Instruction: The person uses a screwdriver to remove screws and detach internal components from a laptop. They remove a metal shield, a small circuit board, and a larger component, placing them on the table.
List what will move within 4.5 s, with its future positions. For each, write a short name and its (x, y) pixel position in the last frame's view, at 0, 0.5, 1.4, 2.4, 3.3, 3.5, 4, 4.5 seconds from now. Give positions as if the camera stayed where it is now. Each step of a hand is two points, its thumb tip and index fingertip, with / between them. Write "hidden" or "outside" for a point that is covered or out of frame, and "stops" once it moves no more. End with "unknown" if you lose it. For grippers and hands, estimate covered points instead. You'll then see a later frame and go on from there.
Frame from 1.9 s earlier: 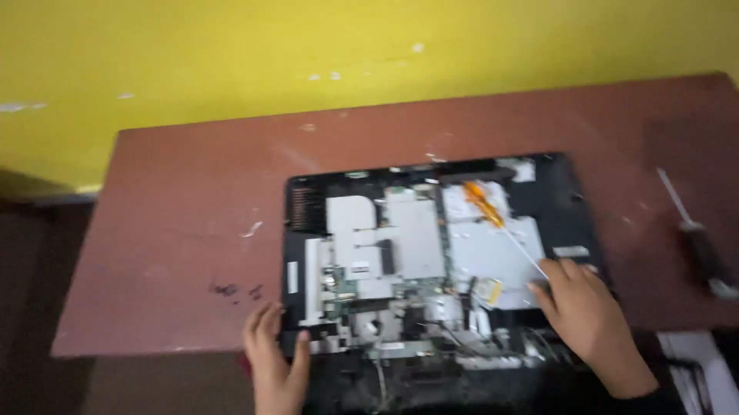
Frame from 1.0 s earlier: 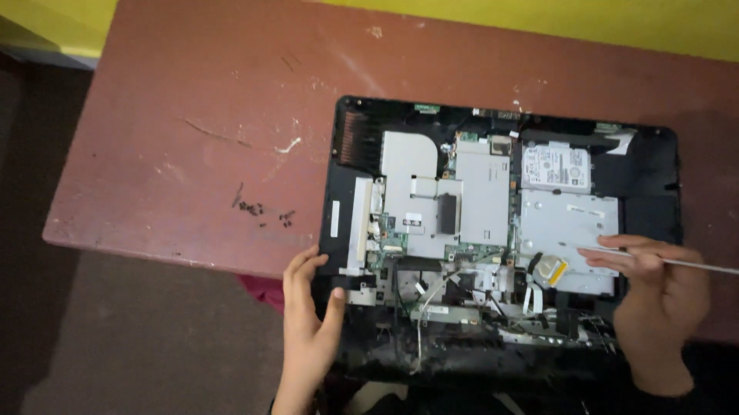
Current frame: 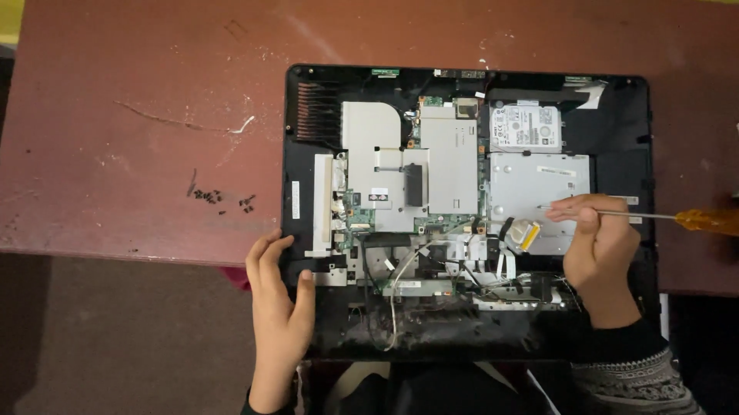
orange-handled screwdriver: (679, 218) (688, 216) (660, 196) (623, 351) (479, 269) (473, 274) (454, 288) (438, 305)
left hand: (305, 269)/(294, 240) (309, 268)/(294, 241) (337, 290)/(334, 266) (314, 258)/(282, 204) (360, 325)/(342, 288) (356, 324)/(341, 286) (416, 311)/(472, 302) (435, 403)/(381, 360)
right hand: (588, 208)/(568, 202) (594, 207)/(570, 204) (571, 210)/(554, 208) (499, 344)/(477, 343) (414, 288)/(392, 289) (418, 290)/(389, 292) (410, 293)/(403, 290) (392, 313)/(392, 311)

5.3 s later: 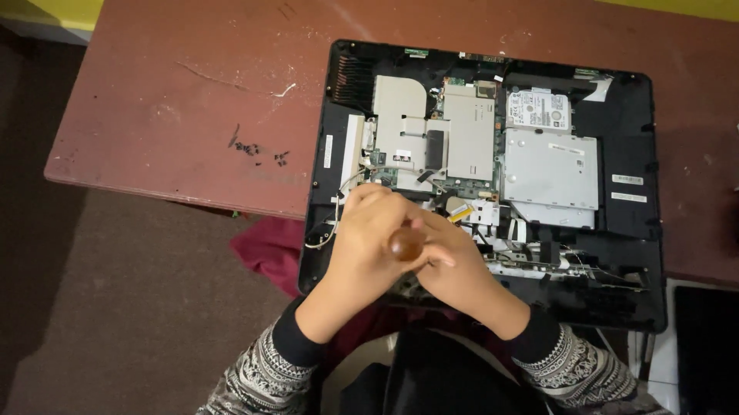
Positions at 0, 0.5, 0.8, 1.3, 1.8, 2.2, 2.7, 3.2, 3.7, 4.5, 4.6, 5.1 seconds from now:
orange-handled screwdriver: (405, 244) (429, 223) (469, 205) (538, 182) (552, 200) (555, 218) (564, 212) (593, 250) (575, 241) (545, 262) (529, 263) (493, 255)
left hand: (442, 238)/(419, 229) (433, 242)/(407, 230) (391, 231)/(382, 225) (397, 250)/(391, 232) (261, 168)/(249, 174) (241, 134)/(249, 122) (214, 123)/(242, 116) (420, 284)/(414, 269) (427, 276)/(448, 255) (463, 251)/(457, 238) (508, 252)/(507, 204) (578, 291)/(534, 226)
right hand: (413, 247)/(411, 250) (409, 247)/(408, 252) (403, 236)/(399, 234) (426, 224)/(423, 221) (441, 221)/(430, 224) (455, 241)/(446, 240) (465, 237)/(450, 241) (489, 245)/(479, 248) (500, 247)/(476, 247) (486, 258)/(467, 253) (492, 249)/(466, 234) (474, 245)/(465, 239)

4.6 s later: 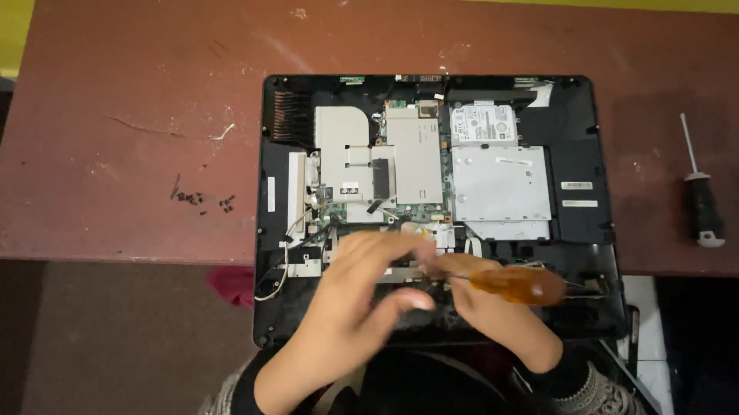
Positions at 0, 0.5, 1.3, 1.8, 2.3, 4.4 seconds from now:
orange-handled screwdriver: (487, 281) (444, 284) (492, 280) (473, 266) (463, 268) (507, 261)
left hand: (433, 305)/(434, 248) (514, 330)/(471, 260) (458, 282)/(519, 256) (497, 297)/(482, 251) (479, 267)/(453, 270) unknown
right hand: (449, 271)/(424, 257) (432, 268)/(423, 262) (460, 291)/(453, 283) (433, 274)/(437, 279) (444, 266)/(438, 263) (447, 279)/(423, 257)

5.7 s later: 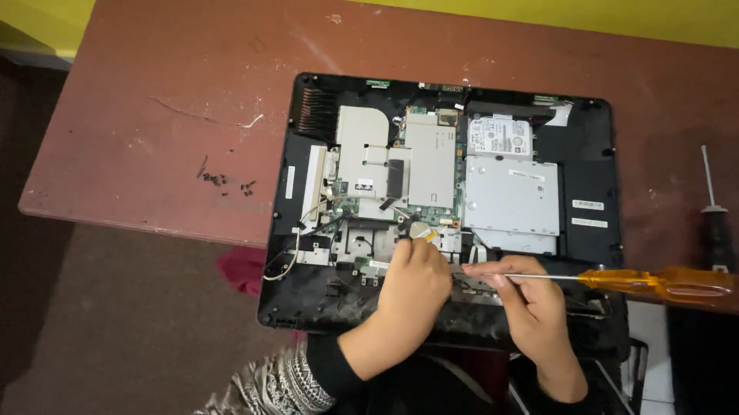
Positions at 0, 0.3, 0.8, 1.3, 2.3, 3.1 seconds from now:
orange-handled screwdriver: (595, 279) (601, 295) (593, 286) (592, 278) (500, 248) (553, 242)
left hand: (427, 274)/(428, 277) (431, 284)/(429, 275) (431, 279)/(428, 254) (434, 286)/(431, 260) (216, 155)/(221, 149) (289, 244)/(285, 220)
right hand: (498, 277)/(494, 273) (506, 289)/(503, 281) (505, 288)/(499, 283) (502, 285)/(502, 279) (489, 261)/(465, 250) (465, 233)/(457, 235)

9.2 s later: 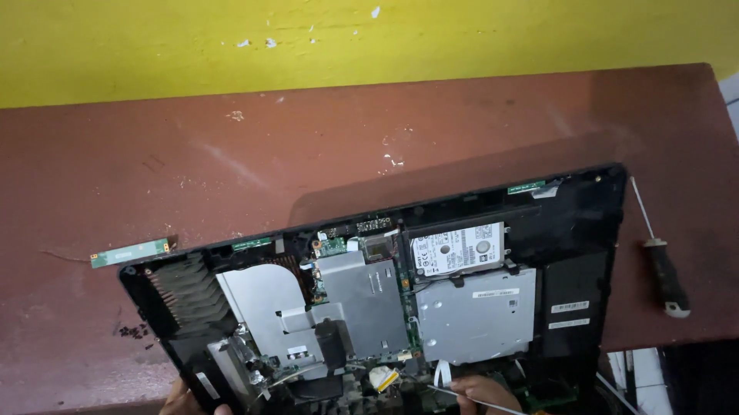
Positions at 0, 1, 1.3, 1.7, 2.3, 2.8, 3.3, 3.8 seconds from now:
orange-handled screwdriver: (491, 405) outside outside (513, 341) outside outside outside outside
open black laptop chassis: (387, 329) (367, 331) (350, 326) (365, 326) (376, 357) (385, 355) stops
right hand: (460, 399)/(463, 382) (452, 407)/(456, 393) (454, 393)/(452, 392) (451, 379)/(450, 366) outside outside outside outside

